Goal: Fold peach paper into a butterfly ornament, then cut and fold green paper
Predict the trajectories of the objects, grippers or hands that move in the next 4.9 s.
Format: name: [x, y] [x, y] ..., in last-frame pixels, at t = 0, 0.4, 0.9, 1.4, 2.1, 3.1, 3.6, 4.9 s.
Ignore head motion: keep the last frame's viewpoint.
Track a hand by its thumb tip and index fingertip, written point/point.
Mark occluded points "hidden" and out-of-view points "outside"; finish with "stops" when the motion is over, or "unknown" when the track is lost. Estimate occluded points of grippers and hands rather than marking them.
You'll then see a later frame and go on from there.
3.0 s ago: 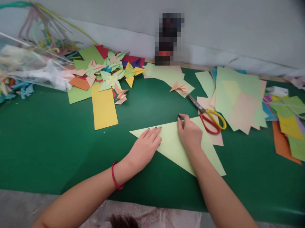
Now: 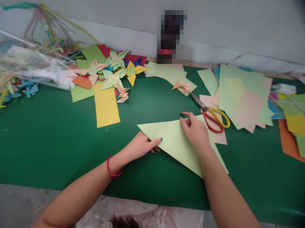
folded light green paper sheet: [182, 142] [174, 131] [171, 142] [170, 142] [171, 145] [169, 139] [166, 135] [166, 135]
left hand: [163, 139]/[162, 141] [150, 124]/[150, 125] [151, 125]/[145, 133] [153, 126]/[144, 135] [152, 126]/[144, 133] [140, 109]/[144, 115] [154, 126]/[147, 139] [156, 132]/[153, 139]
right hand: [181, 119]/[182, 115] [194, 115]/[191, 112] [189, 119]/[183, 118] [186, 129]/[184, 129] [187, 127]/[185, 130] [186, 125]/[184, 128] [185, 123]/[184, 125] [186, 120]/[186, 121]

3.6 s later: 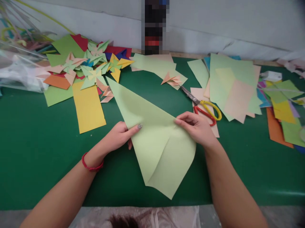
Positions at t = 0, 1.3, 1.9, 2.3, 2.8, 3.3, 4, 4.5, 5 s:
folded light green paper sheet: [156, 136] [156, 136] [157, 133] [159, 127] [156, 128] [157, 124] [160, 118] [161, 115] [163, 112]
left hand: [142, 127]/[136, 142] [145, 133]/[143, 141] [147, 140]/[138, 154] [147, 134]/[144, 145] [144, 145]/[135, 154] [147, 133]/[147, 133] [145, 128]/[144, 132] [147, 132]/[147, 134] [141, 122]/[138, 134]
right hand: [175, 121]/[175, 123] [176, 118]/[177, 119] [178, 116]/[178, 118] [180, 114]/[181, 116] [179, 114]/[179, 116] [180, 113]/[180, 115] [183, 111]/[184, 112] [185, 110]/[184, 111] [186, 109]/[186, 110]

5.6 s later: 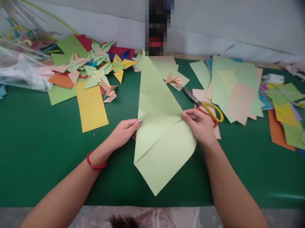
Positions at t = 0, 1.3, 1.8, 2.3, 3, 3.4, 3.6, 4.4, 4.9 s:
folded light green paper sheet: [160, 127] [171, 106] [169, 110] [162, 116] [161, 118] [157, 128] [157, 132] [159, 145] [159, 131]
left hand: [144, 121]/[140, 132] [141, 131]/[146, 127] [143, 129]/[146, 127] [144, 128]/[139, 133] [137, 118]/[143, 116] [147, 132]/[149, 128] [146, 133]/[146, 138] [145, 139]/[140, 148] [145, 130]/[140, 142]
right hand: [182, 114]/[181, 116] [193, 108]/[193, 108] [191, 108]/[191, 109] [184, 111]/[184, 112] [184, 112]/[184, 113] [177, 116]/[177, 118] [176, 117]/[176, 119] [175, 121]/[174, 123] [203, 115]/[208, 108]

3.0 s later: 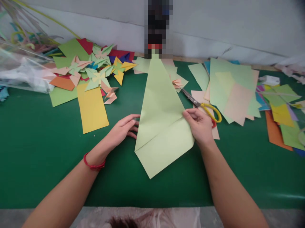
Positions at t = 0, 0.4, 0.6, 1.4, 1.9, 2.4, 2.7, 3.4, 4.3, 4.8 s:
folded light green paper sheet: [161, 119] [157, 128] [157, 133] [159, 146] [159, 132] [158, 119] [162, 102] [157, 88] [100, 20] outside
scissors with red and yellow handles: [199, 105] [199, 105] [199, 105] [199, 105] [198, 106] [208, 96] [237, 98] [227, 102] [181, 108] [175, 113]
left hand: [137, 119]/[143, 117] [147, 132]/[149, 129] [146, 134]/[146, 138] [146, 139]/[140, 149] [145, 131]/[140, 143] [144, 123]/[141, 133] [148, 109]/[149, 113] [146, 100]/[143, 108] [115, 61]/[122, 83] [107, 55]/[118, 79]
right hand: [183, 113]/[183, 114] [177, 117]/[176, 118] [176, 118]/[176, 119] [175, 122]/[173, 123] [202, 116]/[207, 109] [204, 108]/[209, 109] [213, 98]/[204, 108] [208, 104]/[198, 112] [170, 118]/[174, 121] [172, 120]/[166, 126]

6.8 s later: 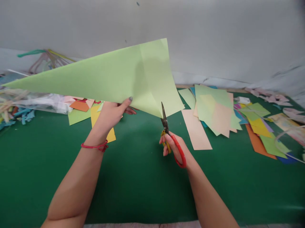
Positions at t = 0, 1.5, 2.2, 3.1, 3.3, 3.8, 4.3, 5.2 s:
right hand: [163, 134]/[162, 143] [163, 134]/[163, 143] [162, 136]/[165, 146] [162, 137]/[170, 147] [162, 137]/[170, 146] [162, 136]/[170, 147] [161, 137]/[163, 140] [163, 136]/[161, 142]

